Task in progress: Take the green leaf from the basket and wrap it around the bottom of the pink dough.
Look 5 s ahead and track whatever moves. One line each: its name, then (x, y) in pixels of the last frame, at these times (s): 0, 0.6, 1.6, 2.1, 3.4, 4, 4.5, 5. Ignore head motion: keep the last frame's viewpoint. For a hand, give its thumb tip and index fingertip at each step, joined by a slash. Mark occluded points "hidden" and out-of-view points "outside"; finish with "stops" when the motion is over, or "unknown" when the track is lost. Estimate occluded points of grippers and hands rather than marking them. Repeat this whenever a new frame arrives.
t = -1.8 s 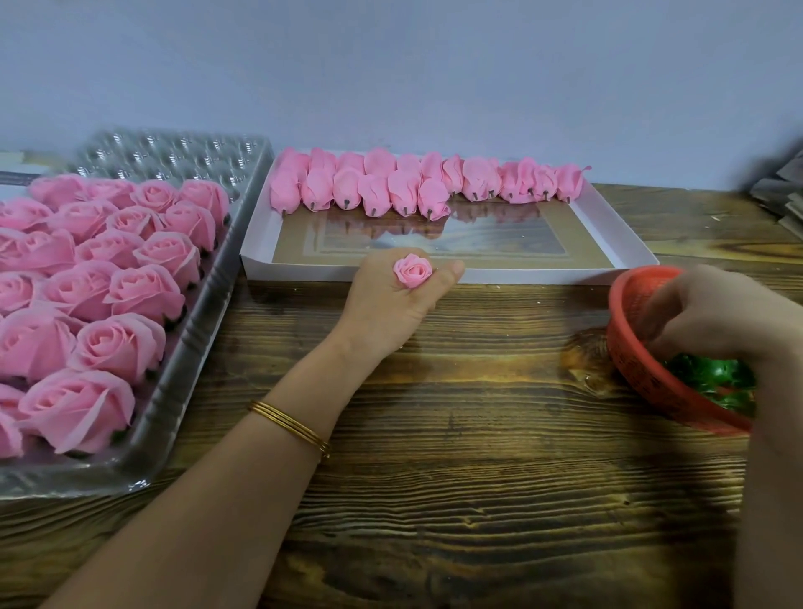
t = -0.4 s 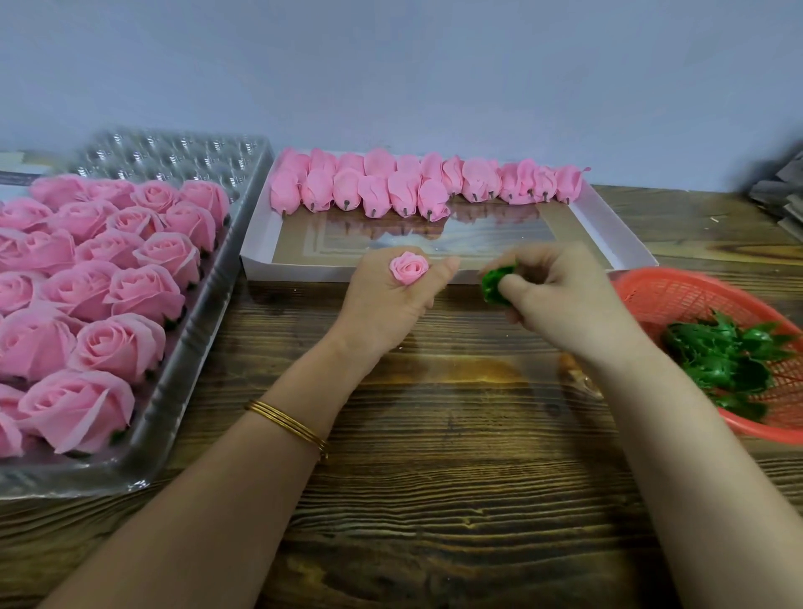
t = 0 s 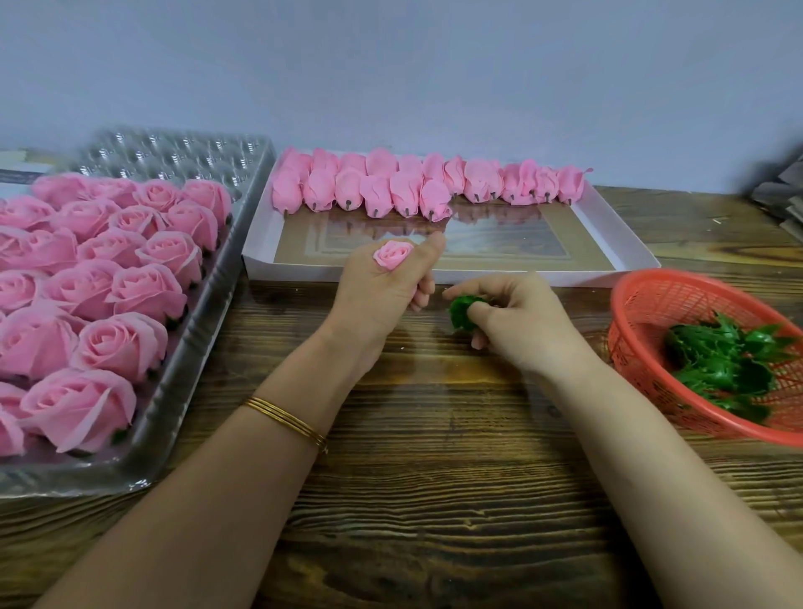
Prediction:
pink dough rose: (393, 255) (386, 261) (395, 262) (396, 263) (400, 262) (397, 261) (398, 263) (406, 264)
green leaf base: (465, 311) (437, 304) (420, 300) (413, 302) (417, 295) stops
left hand: (438, 237)/(430, 276) (416, 221)/(410, 263) (410, 210)/(413, 262) (412, 211)/(414, 265) (414, 212)/(419, 267) (409, 205)/(420, 267) (416, 213)/(419, 270) (427, 219)/(449, 270)
right hand: (469, 306)/(441, 291) (447, 295)/(430, 296) (427, 302)/(413, 294) (419, 308)/(400, 290) (417, 305)/(411, 296) (421, 305)/(403, 294) (421, 302)/(407, 289) (421, 302)/(414, 284)

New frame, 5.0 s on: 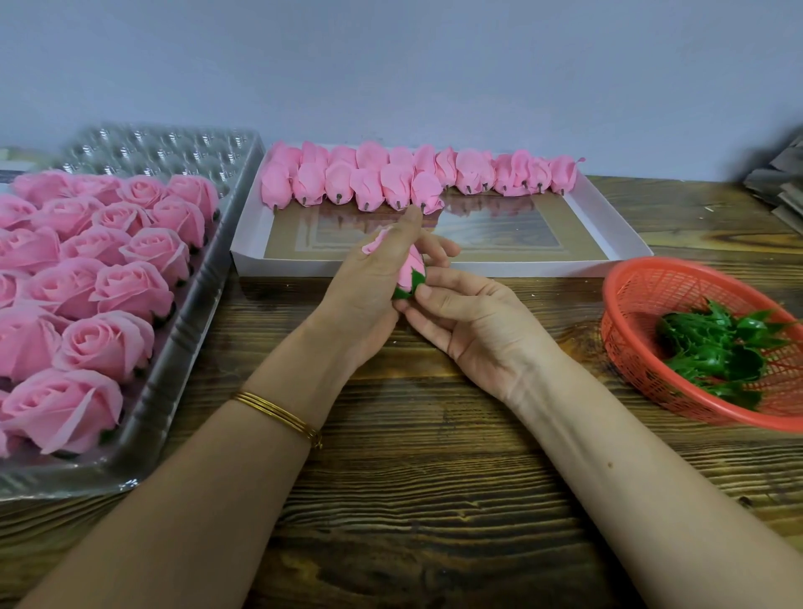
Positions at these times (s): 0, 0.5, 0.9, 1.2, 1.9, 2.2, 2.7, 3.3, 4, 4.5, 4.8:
pink dough rose: (397, 256) (399, 259) (401, 260) (401, 260) (406, 264) (403, 261) (423, 250) (409, 257) (411, 257) (421, 267) (433, 283)
left hand: (417, 210)/(440, 261) (421, 211)/(458, 250) (423, 216)/(454, 252) (426, 215)/(456, 255) (443, 231)/(469, 269) (449, 243)/(463, 265) (454, 277)/(452, 252) (467, 285)/(475, 255) (461, 261)/(456, 271) (461, 271)/(449, 292) (475, 288)/(460, 292)
right hand: (412, 295)/(405, 277) (414, 295)/(400, 273) (416, 299)/(408, 268) (414, 301)/(409, 271) (410, 308)/(406, 257) (405, 309)/(402, 267) (419, 293)/(418, 266) (406, 310)/(425, 265) (415, 310)/(433, 245) (451, 256)/(449, 238) (441, 247)/(431, 243)

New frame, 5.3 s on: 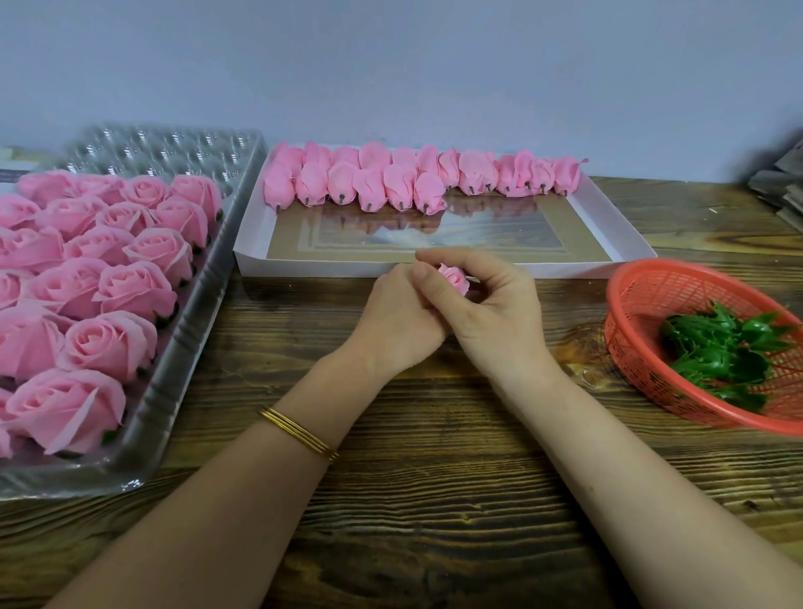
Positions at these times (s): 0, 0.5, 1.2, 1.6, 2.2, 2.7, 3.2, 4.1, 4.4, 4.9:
pink dough rose: (452, 280) (443, 277) (458, 294) (454, 294) (451, 287) (443, 278) (444, 283) (448, 287) (442, 287) (436, 277)
left hand: (459, 291)/(464, 301) (471, 288)/(466, 309) (504, 338)/(469, 335) (501, 337)/(469, 337) (498, 333)/(480, 323) (490, 314)/(482, 310) (490, 319)/(473, 314) (492, 324)/(484, 323) (489, 325)/(501, 322) (483, 315)/(468, 315)
right hand: (416, 270)/(418, 255) (401, 288)/(413, 249) (464, 267)/(452, 266) (452, 280)/(437, 262) (443, 299)/(420, 269) (465, 259)/(428, 254) (463, 259)/(442, 264) (471, 257)/(465, 255) (447, 289)/(433, 275) (435, 271)/(413, 255)

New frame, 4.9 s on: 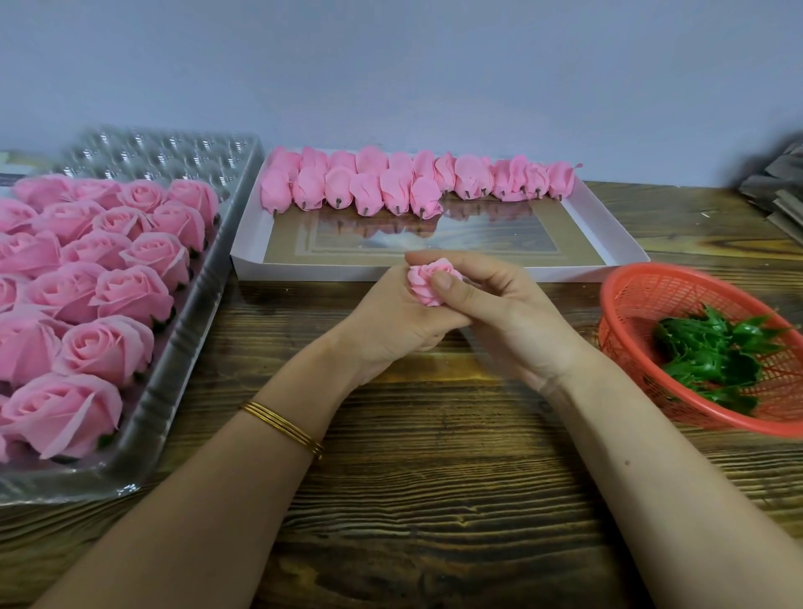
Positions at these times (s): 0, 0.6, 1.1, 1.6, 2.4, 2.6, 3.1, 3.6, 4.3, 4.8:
pink dough rose: (432, 281) (408, 257) (403, 249) (410, 254) (415, 255) (416, 252) (417, 252) (424, 250) (427, 258) (427, 273)
left hand: (478, 319)/(463, 319) (458, 282)/(457, 295) (459, 265)/(446, 264) (470, 275)/(457, 275) (472, 273)/(460, 280) (469, 265)/(471, 274) (471, 259)/(486, 242) (478, 295)/(454, 254) (473, 268)/(436, 237) (451, 280)/(430, 261)
right hand: (431, 275)/(409, 260) (464, 267)/(427, 246) (422, 304)/(403, 274) (415, 310)/(408, 274) (420, 309)/(406, 275) (420, 304)/(400, 269) (421, 301)/(402, 269) (426, 306)/(410, 280) (412, 310)/(411, 293) (417, 324)/(399, 282)

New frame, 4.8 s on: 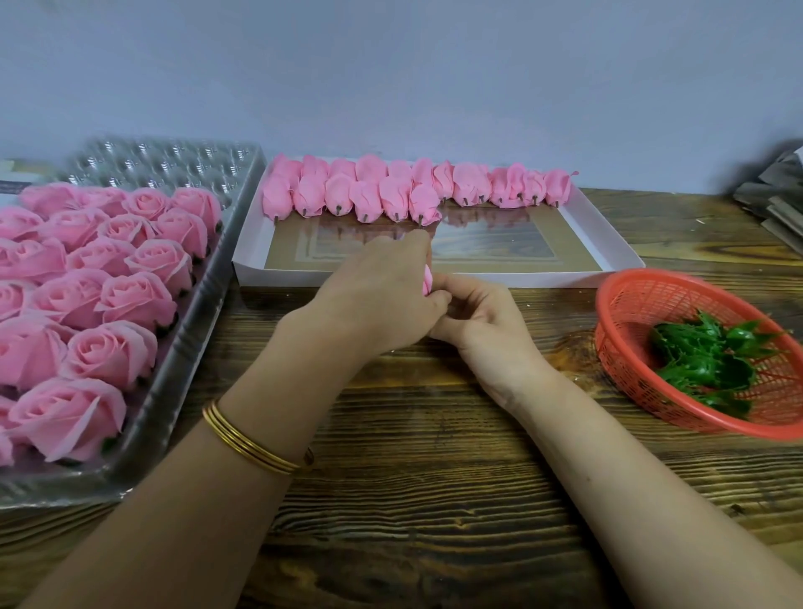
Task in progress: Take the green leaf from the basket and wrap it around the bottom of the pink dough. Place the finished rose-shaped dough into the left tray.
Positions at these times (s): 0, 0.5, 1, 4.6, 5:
right hand: (416, 329)/(399, 288) (411, 327)/(433, 276) (409, 333)/(432, 283) (416, 322)/(412, 284) (418, 322)/(411, 284)

